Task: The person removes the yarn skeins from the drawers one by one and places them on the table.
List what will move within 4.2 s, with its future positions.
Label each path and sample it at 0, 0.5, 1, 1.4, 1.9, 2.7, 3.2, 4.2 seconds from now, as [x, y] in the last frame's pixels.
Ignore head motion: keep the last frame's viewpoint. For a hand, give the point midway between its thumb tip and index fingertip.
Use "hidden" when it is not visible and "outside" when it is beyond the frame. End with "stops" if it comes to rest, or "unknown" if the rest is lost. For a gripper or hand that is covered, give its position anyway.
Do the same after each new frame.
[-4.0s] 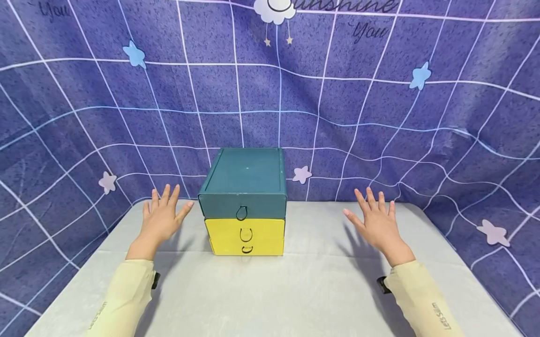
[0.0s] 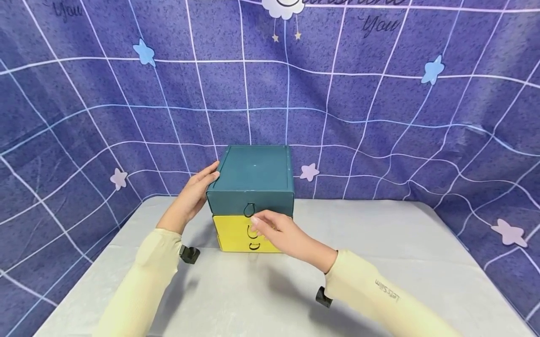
teal drawer with black loop handle: [251, 202] [251, 202] [251, 204] [250, 208] [247, 217] [245, 229] stops
oblong neon green yarn skein: hidden hidden hidden [268, 203] [268, 203] [268, 203] [268, 203] [265, 224]
right hand: [245, 221] [240, 219] [240, 224] [240, 233] [239, 245] [239, 269] [244, 255] [254, 224]

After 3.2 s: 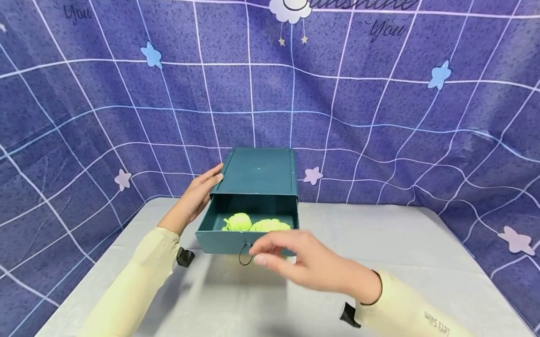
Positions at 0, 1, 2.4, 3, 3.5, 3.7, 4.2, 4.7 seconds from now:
oblong neon green yarn skein: [270, 227] [270, 227] [269, 213] [283, 191] [316, 180] [323, 187] [325, 207] [315, 219]
right hand: [250, 258] [259, 226] [259, 216] [275, 193] [308, 178] [315, 184] [318, 205] [311, 217]

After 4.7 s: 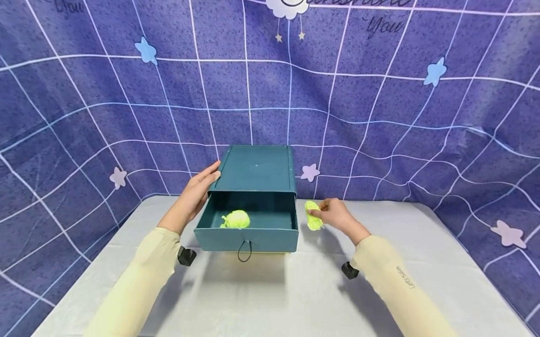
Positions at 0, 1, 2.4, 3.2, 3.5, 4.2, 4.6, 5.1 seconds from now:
oblong neon green yarn skein: [313, 215] [313, 229] stops
right hand: [309, 214] [307, 226] [316, 193] [291, 163] [271, 169] [235, 208] [226, 218] [231, 222]

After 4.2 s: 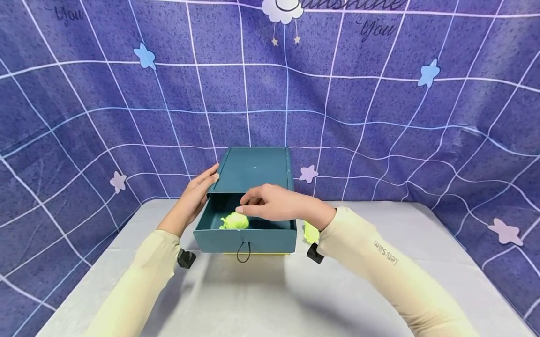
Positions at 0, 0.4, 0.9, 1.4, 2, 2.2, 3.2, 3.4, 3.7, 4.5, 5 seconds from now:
round neon green yarn skein: [235, 222] [235, 222] [237, 221] [238, 221] [241, 206] [246, 198] [313, 165] [322, 171] [327, 186] [330, 220] [331, 229]
right hand: [234, 209] [225, 219] [230, 223] [230, 223] [233, 203] [239, 195] [308, 162] [316, 168] [322, 183] [324, 217] [324, 226]

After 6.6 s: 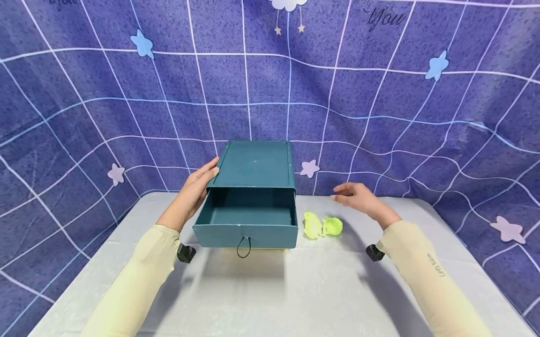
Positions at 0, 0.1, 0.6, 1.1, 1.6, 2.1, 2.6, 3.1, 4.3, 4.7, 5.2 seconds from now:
teal drawer with black loop handle: [246, 226] [246, 226] [246, 226] [246, 226] [246, 226] [246, 226] [246, 226] [246, 226] [247, 221] [250, 208] [252, 199]
right hand: [327, 194] [326, 191] [318, 176] [300, 168] [285, 172] [270, 189] [255, 221] [246, 264] [233, 251] [237, 231] [241, 217]

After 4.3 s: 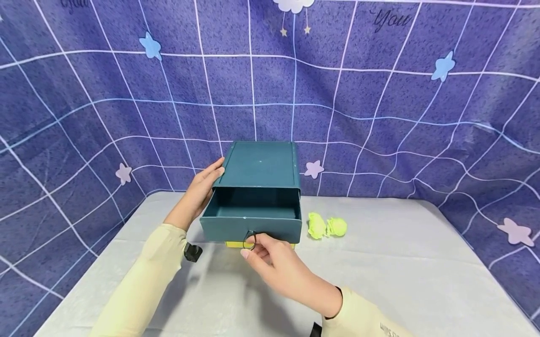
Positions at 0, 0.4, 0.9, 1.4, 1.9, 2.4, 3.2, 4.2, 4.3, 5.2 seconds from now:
teal drawer with black loop handle: [252, 221] [255, 207] [257, 199] stops
yellow drawer with black loop handle: hidden [257, 225] [257, 225] [257, 225] [257, 225] [257, 225] [257, 224] [254, 238] [254, 240] [253, 252]
right hand: [239, 250] [243, 230] [246, 217] [246, 215] [248, 216] [254, 233] [252, 237] [250, 262] [250, 266] [249, 285]

